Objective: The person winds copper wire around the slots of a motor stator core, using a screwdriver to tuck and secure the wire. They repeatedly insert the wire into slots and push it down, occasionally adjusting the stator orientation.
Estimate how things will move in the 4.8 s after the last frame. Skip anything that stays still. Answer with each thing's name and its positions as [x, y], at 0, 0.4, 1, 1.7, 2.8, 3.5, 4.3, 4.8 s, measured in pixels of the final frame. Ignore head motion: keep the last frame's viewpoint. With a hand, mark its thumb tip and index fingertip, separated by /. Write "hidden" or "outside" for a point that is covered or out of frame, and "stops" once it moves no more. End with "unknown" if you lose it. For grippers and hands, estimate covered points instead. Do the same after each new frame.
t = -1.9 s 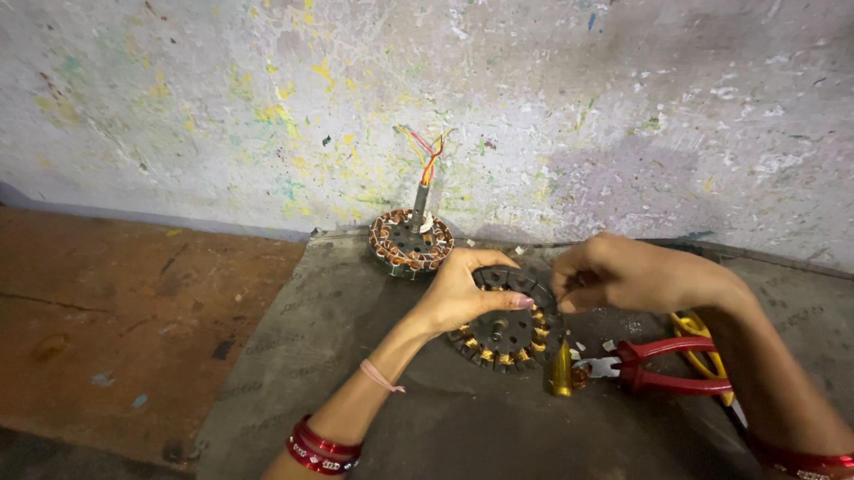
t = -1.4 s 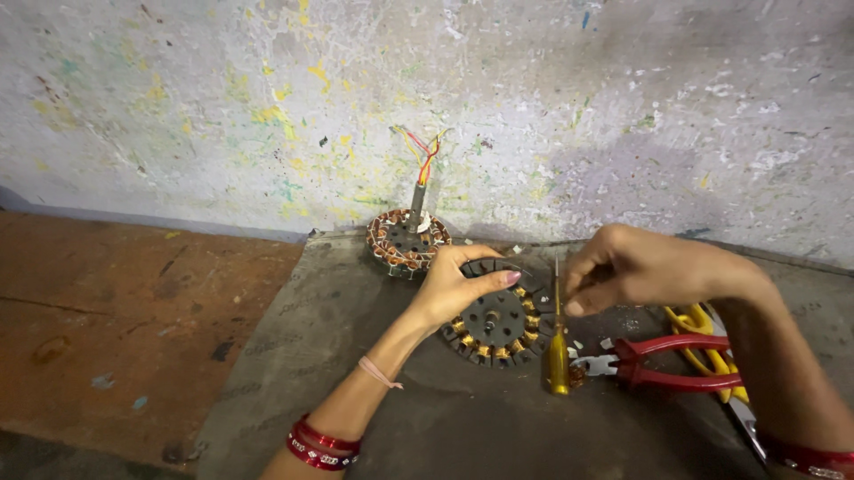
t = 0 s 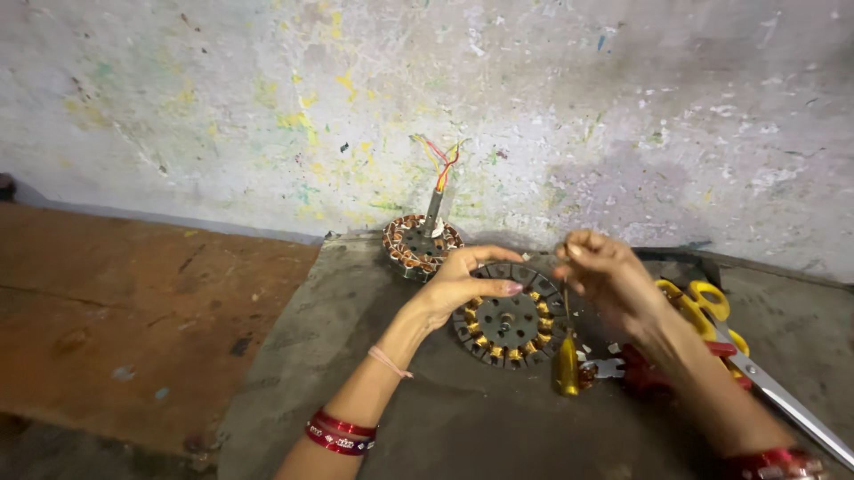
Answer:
black stator core with copper coils: [508, 317] [516, 313] [506, 283] [494, 278] [494, 287] [494, 286] [482, 284] [482, 285]
thin copper wire strand: [556, 267] [572, 270] [550, 300] [541, 292] [607, 269] [573, 271] [567, 287] [567, 295]
left hand: [514, 294]/[522, 264] [521, 305]/[526, 277] [510, 300]/[511, 264] [495, 278]/[492, 259] [488, 295]/[491, 266] [487, 291]/[487, 264] [487, 272]/[484, 249] [487, 275]/[488, 255]
right hand: [573, 248]/[566, 248] [593, 290]/[577, 267] [554, 310]/[555, 278] [549, 297]/[546, 297] [640, 249]/[622, 257] [590, 275]/[593, 268] [575, 289]/[572, 277] [574, 291]/[590, 292]

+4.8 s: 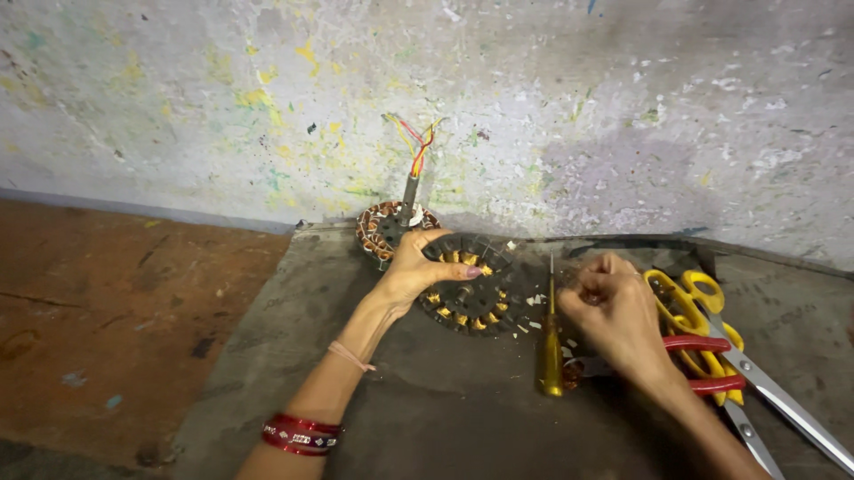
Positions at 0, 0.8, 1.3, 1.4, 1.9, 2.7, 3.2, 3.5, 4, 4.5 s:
thin copper wire strand: [559, 296] [522, 313] [528, 304] [528, 305] [540, 291] [587, 269] [572, 273] [530, 302] [531, 296] [552, 281]
right hand: [567, 292]/[584, 294] [521, 328]/[525, 281] [538, 307]/[538, 303] [536, 309]/[542, 304] [547, 291]/[551, 295] [599, 271]/[604, 265] [601, 286]/[587, 237] [535, 309]/[533, 272] [541, 300]/[546, 298] [564, 283]/[568, 283]

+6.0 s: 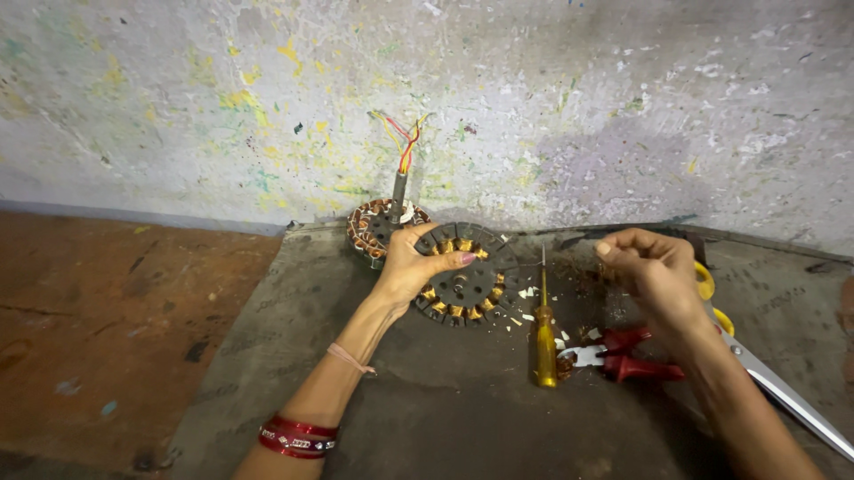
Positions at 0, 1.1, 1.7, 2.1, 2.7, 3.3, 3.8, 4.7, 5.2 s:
thin copper wire strand: [576, 253] [523, 295] [536, 278] [546, 270] [565, 273] [523, 301] [532, 289] [541, 281] [526, 299]
right hand: [602, 249]/[598, 252] [534, 304]/[533, 290] [547, 280]/[549, 277] [557, 271]/[559, 265] [598, 277]/[600, 228] [534, 308]/[531, 295] [542, 293]/[542, 290] [577, 288]/[559, 226] [538, 304]/[532, 296]

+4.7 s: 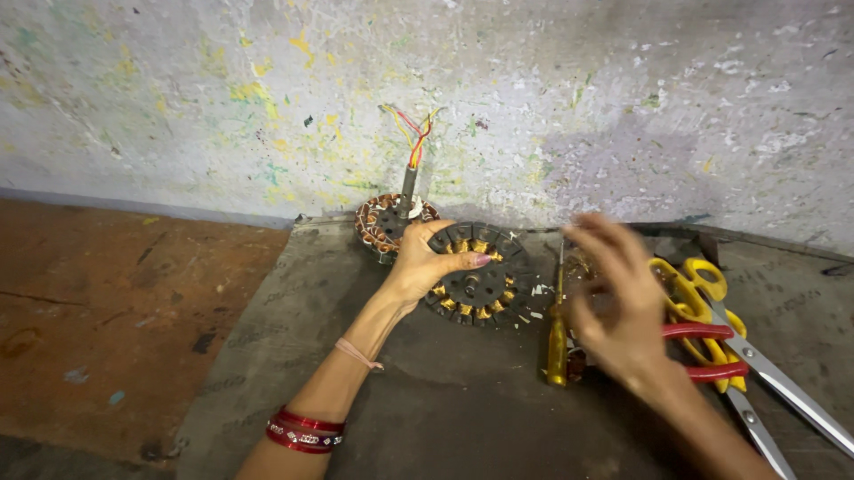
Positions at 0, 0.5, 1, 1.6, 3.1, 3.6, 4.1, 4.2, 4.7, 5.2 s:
thin copper wire strand: [550, 277] [533, 296] [552, 271] [555, 273] [562, 270] [530, 301] [535, 288] [545, 277] [568, 265] [537, 297]
right hand: [586, 285]/[569, 222] [545, 301]/[539, 292] [564, 270]/[565, 263] [590, 283]/[577, 227] [591, 269]/[588, 253] [541, 306]/[528, 242] [548, 294]/[546, 286] [557, 281]/[554, 271] [591, 263]/[594, 250] [555, 309]/[533, 247]

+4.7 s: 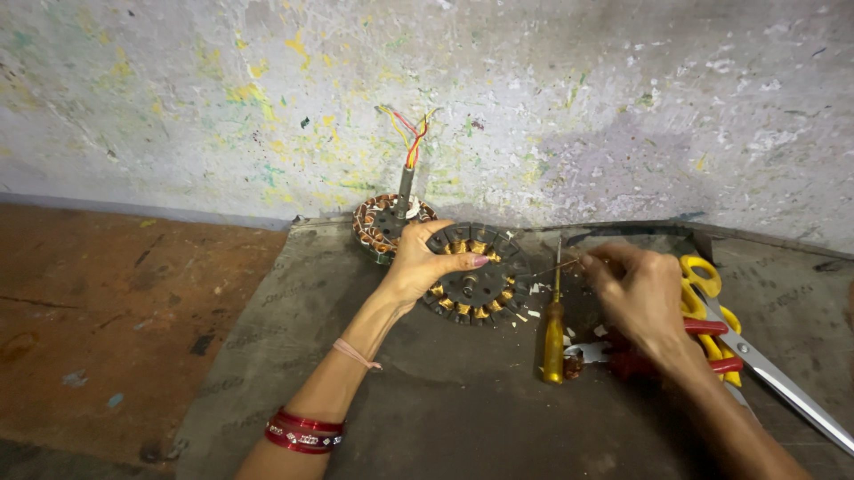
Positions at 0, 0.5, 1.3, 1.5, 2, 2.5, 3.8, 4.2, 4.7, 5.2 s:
thin copper wire strand: [566, 264] [535, 296] [527, 307] [531, 298] [561, 264] [552, 272] [572, 258] [563, 266] [528, 297] [554, 268]
right hand: [589, 262]/[592, 249] [553, 307]/[531, 246] [540, 306]/[537, 303] [542, 303]/[539, 298] [579, 267]/[575, 254] [587, 285]/[589, 223] [587, 261]/[586, 253] [596, 266]/[600, 213] [540, 302]/[536, 294] [574, 267]/[572, 260]

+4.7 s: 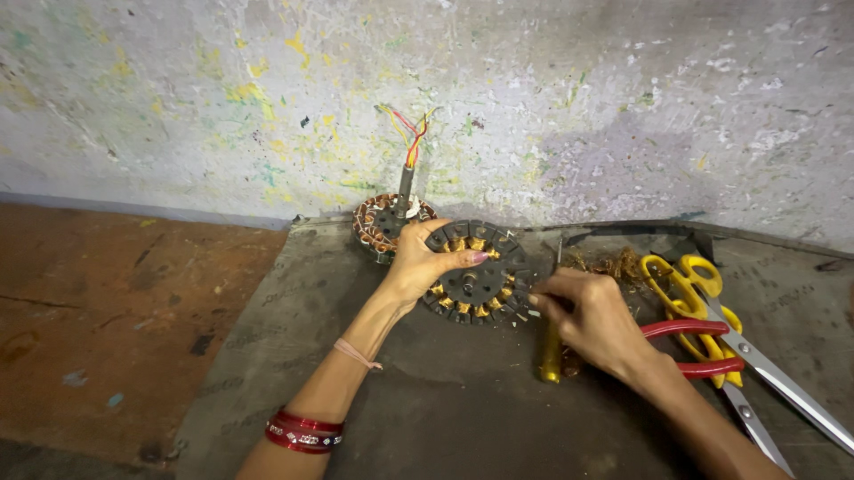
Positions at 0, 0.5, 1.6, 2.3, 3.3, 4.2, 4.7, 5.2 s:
thin copper wire strand: [528, 296] [555, 267] [528, 296] [556, 270] [568, 261] [526, 310] [540, 291] [531, 297]
right hand: [541, 302]/[536, 293] [574, 266]/[572, 259] [540, 299]/[537, 294] [582, 280]/[576, 232] [584, 267]/[584, 257] [536, 312]/[533, 305] [549, 294]/[545, 297] [554, 304]/[538, 295]

